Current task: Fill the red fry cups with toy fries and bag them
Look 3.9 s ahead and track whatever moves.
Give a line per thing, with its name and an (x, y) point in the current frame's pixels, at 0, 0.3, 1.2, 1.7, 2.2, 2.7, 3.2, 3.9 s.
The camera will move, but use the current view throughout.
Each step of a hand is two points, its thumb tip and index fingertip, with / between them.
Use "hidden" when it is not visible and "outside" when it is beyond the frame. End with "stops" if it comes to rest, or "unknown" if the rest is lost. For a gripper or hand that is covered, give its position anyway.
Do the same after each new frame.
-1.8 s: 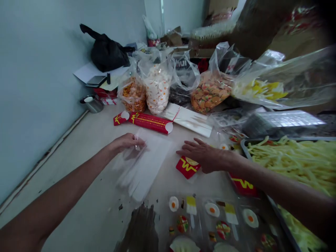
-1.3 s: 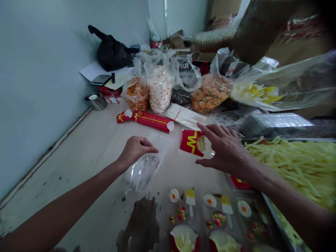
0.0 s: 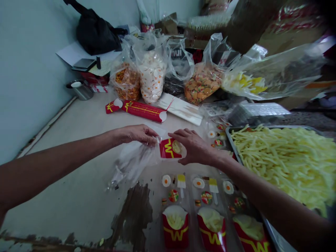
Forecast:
clear toy-food tray with red fry cup: (180, 148) (168, 155) (155, 174) (189, 145) (192, 138) (180, 147) (173, 156) (159, 158)
clear plastic bag: (131, 162) (127, 166) (18, 249) (120, 173) (134, 173) (130, 162) (123, 172) (119, 169)
left hand: (157, 145)/(161, 142) (154, 145)/(158, 138) (85, 201)/(85, 194) (138, 158)/(133, 159) (150, 166)/(142, 162) (148, 149)/(143, 151) (144, 158)/(143, 157) (137, 152)/(137, 157)
right hand: (181, 161)/(168, 136) (169, 161)/(158, 137) (164, 170)/(156, 142) (187, 156)/(182, 125) (189, 148)/(187, 120) (179, 157)/(174, 131) (175, 171)/(163, 144) (163, 170)/(155, 144)

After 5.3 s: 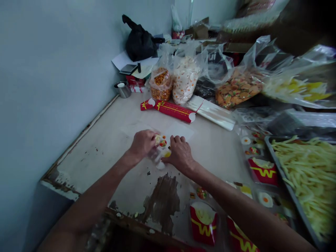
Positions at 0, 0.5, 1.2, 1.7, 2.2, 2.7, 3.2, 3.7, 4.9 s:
clear toy-food tray with red fry cup: (159, 144) (153, 142) (101, 154) (104, 149) stops
clear toy-food tray with red fry cup: (203, 209) (203, 209) (203, 209) (203, 209) (187, 198) (190, 170) (208, 139) (203, 151) (179, 173)
clear plastic bag: (156, 147) (155, 145) (102, 154) (104, 150) stops
clear plastic bag: hidden hidden hidden (160, 143) (151, 146) (159, 154) (170, 157) (164, 155) (172, 174)
left hand: (156, 139)/(156, 141) (154, 140)/(155, 140) (131, 139)/(128, 136) (171, 129)/(164, 127) (161, 129)/(159, 130) (169, 141)/(163, 138) (180, 149)/(177, 145) (177, 144)/(178, 140) (165, 169)/(168, 161)
right hand: (163, 159)/(168, 138) (165, 144)/(165, 146) (145, 140)/(145, 137) (230, 208)/(215, 196) (201, 205)/(178, 197) (197, 180)/(184, 152) (210, 147)/(211, 122) (209, 162)/(198, 138) (182, 194)/(193, 168)

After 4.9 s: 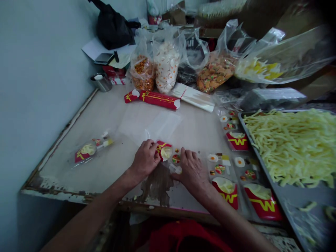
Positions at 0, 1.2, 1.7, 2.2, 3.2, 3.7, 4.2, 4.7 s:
clear toy-food tray with red fry cup: (170, 155) (131, 174) (96, 167) stops
clear toy-food tray with red fry cup: (222, 180) (222, 180) (222, 180) (206, 168) (206, 121) (207, 118) (208, 119) (199, 134)
clear plastic bag: (164, 155) (131, 176) (96, 168) stops
clear plastic bag: hidden hidden hidden (149, 132) (159, 137) (163, 138) (166, 146) (161, 139)
left hand: (157, 154)/(159, 147) (150, 176)/(143, 159) (152, 130)/(145, 121) (159, 116)/(152, 116) (171, 121)/(164, 121) (177, 130)/(171, 127) (176, 132)/(171, 130) (177, 129)/(176, 124)
right hand: (175, 173)/(182, 149) (142, 162)/(145, 168) (182, 178)/(175, 179) (200, 199)/(199, 196) (207, 132)/(209, 106) (209, 127)/(211, 103) (210, 128)/(211, 105) (203, 143)/(196, 121)

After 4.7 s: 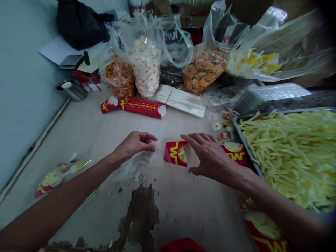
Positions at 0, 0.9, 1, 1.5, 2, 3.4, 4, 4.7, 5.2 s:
clear toy-food tray with red fry cup: (185, 154) (175, 194) (174, 193) (181, 190) (178, 191) (84, 224) stops
clear toy-food tray with red fry cup: (230, 144) (230, 144) (230, 144) (230, 144) (230, 144) (230, 144) (213, 144) (192, 152) (213, 136)
clear plastic bag: (136, 167) (156, 198) (158, 197) (176, 192) (182, 200) (84, 227) stops
clear plastic bag: hidden hidden hidden hidden hidden hidden (131, 155) (136, 149) (153, 183)
left hand: (157, 150)/(158, 141) (153, 187)/(159, 170) (155, 188)/(161, 172) (160, 174)/(163, 165) (178, 187)/(177, 185) (134, 146)/(126, 137) (145, 132)/(137, 132) (149, 133)/(146, 136) (168, 154)/(160, 151)
right hand: (191, 163)/(181, 137) (182, 218)/(192, 186) (183, 218)/(195, 188) (183, 215)/(196, 185) (179, 212)/(191, 177) (208, 209)/(208, 211) (202, 173)/(200, 167) (196, 163)/(182, 141) (209, 149)/(222, 111)

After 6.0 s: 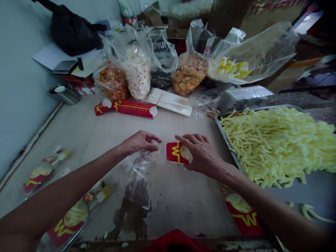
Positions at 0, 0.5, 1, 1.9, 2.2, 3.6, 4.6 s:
clear toy-food tray with red fry cup: (185, 153) (179, 160) (157, 163) (156, 161) (156, 160) (94, 132) (94, 132)
clear toy-food tray with red fry cup: (238, 201) (238, 201) (238, 201) (238, 201) (238, 201) (238, 201) (185, 173)
clear plastic bag: (139, 175) (135, 169) (138, 164) (155, 162) (155, 161) (94, 132) (94, 132)
left hand: (159, 148)/(161, 142) (157, 155)/(160, 150) (149, 144)/(152, 139) (148, 160)/(150, 161) (143, 157)/(145, 157) (128, 131)/(123, 125) (136, 135)/(135, 133)
right hand: (187, 161)/(176, 138) (183, 167)/(166, 147) (152, 179)/(160, 147) (162, 183)/(176, 153) (174, 176)/(171, 177) (209, 217)/(210, 222) (194, 179)/(169, 165)

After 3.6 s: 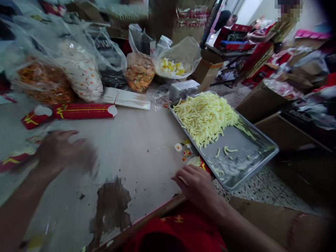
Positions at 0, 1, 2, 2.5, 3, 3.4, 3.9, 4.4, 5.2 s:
clear toy-food tray with red fry cup: (192, 160) (154, 156) (147, 121) (145, 141) (135, 152) (138, 158) (137, 155) (127, 157) (36, 176)
clear plastic bag: hidden (82, 163) (105, 166) (100, 165) (96, 167) (120, 162) (130, 153) (127, 158) (32, 179)
left hand: (84, 136)/(76, 132) (97, 138)/(94, 137) (116, 145)/(109, 145) (117, 141)/(113, 144) (122, 146)/(124, 148) (118, 165)/(119, 151) (123, 155)/(124, 158) (132, 161)/(135, 159) (54, 246)/(32, 231)
right hand: (175, 177)/(176, 182) (162, 158)/(137, 154) (145, 129)/(139, 102) (146, 148)/(134, 128) (138, 162)/(125, 141) (148, 171)/(148, 147) (146, 169)/(149, 149) (138, 173)/(140, 147) (72, 171)/(85, 169)

